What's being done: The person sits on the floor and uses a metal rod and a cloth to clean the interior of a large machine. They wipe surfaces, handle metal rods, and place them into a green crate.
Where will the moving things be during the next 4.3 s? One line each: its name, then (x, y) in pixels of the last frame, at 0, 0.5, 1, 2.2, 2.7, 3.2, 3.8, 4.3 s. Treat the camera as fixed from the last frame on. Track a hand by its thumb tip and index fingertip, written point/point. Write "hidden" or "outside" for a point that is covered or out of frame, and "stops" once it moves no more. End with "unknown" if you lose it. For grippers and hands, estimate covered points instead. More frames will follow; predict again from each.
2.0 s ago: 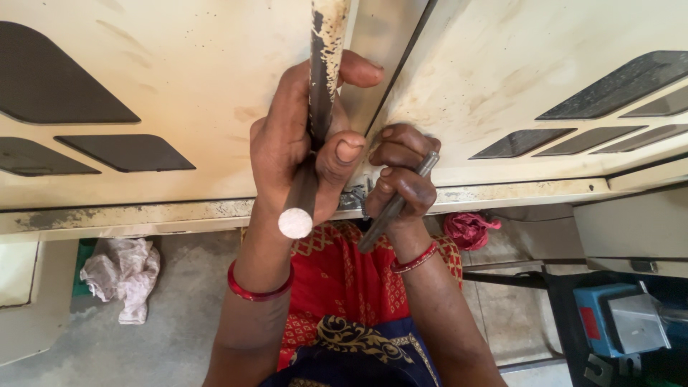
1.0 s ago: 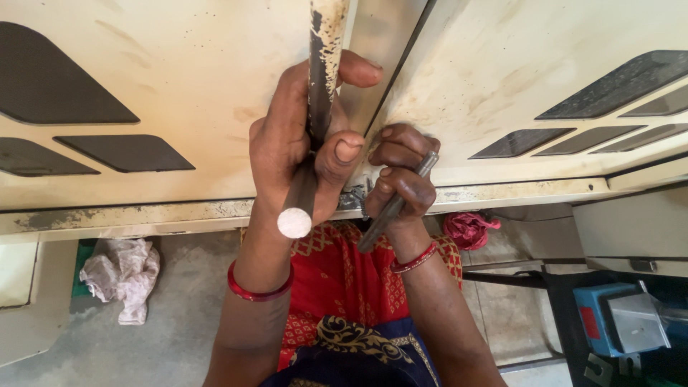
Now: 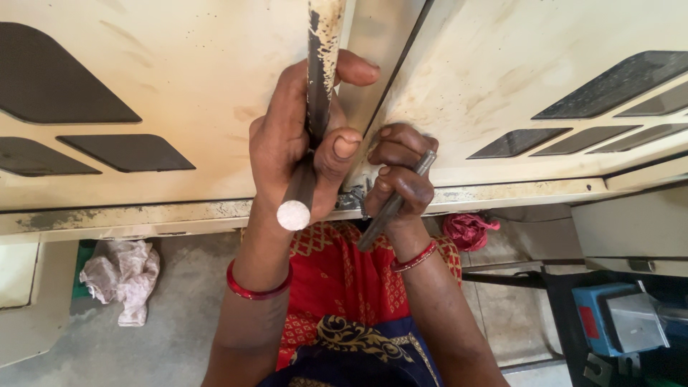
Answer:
cream sliding machine door with windows: (162, 105) (162, 104) (152, 104) (72, 96) (56, 118) (26, 161) outside outside
cream sliding machine door with windows: (525, 92) (528, 94) (530, 95) (586, 99) (654, 106) (649, 128) hidden hidden
dark metal rod with bright cut end: (301, 189) (301, 189) (290, 189) (130, 161) (39, 120) (80, 105) (120, 91) hidden
dark metal rod with machined tip: (397, 201) (400, 201) (402, 202) (449, 191) (557, 182) (659, 192) (322, 191) (310, 185)
left hand: (355, 134)/(348, 70) (355, 136)/(349, 71) (345, 133)/(339, 70) (174, 88)/(188, 44) outside outside (124, 79)/(129, 71) outside
right hand: (378, 177)/(386, 175) (383, 177)/(391, 174) (386, 177)/(396, 174) (453, 160)/(448, 159) (569, 154)/(575, 141) (671, 163)/(659, 159) (303, 189)/(299, 181) (297, 186)/(299, 175)

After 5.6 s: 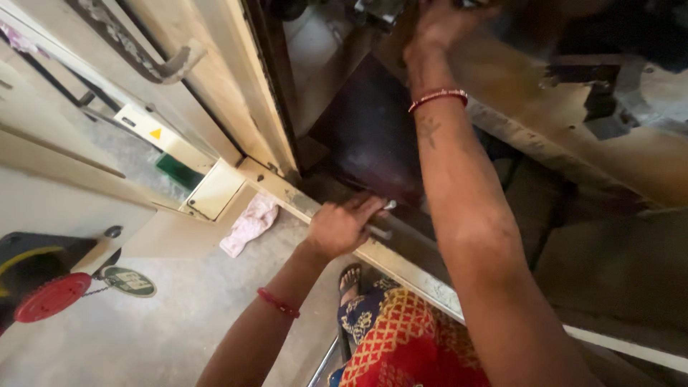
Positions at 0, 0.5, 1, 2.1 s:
dark metal rod with bright cut end: (374, 230) (365, 212) (372, 239) outside
shiny machined metal rod: (385, 206) (369, 179) (379, 209) outside
left hand: (368, 230)/(382, 200) (360, 211)/(371, 177) (370, 236)/(380, 205) outside/(610, 362)

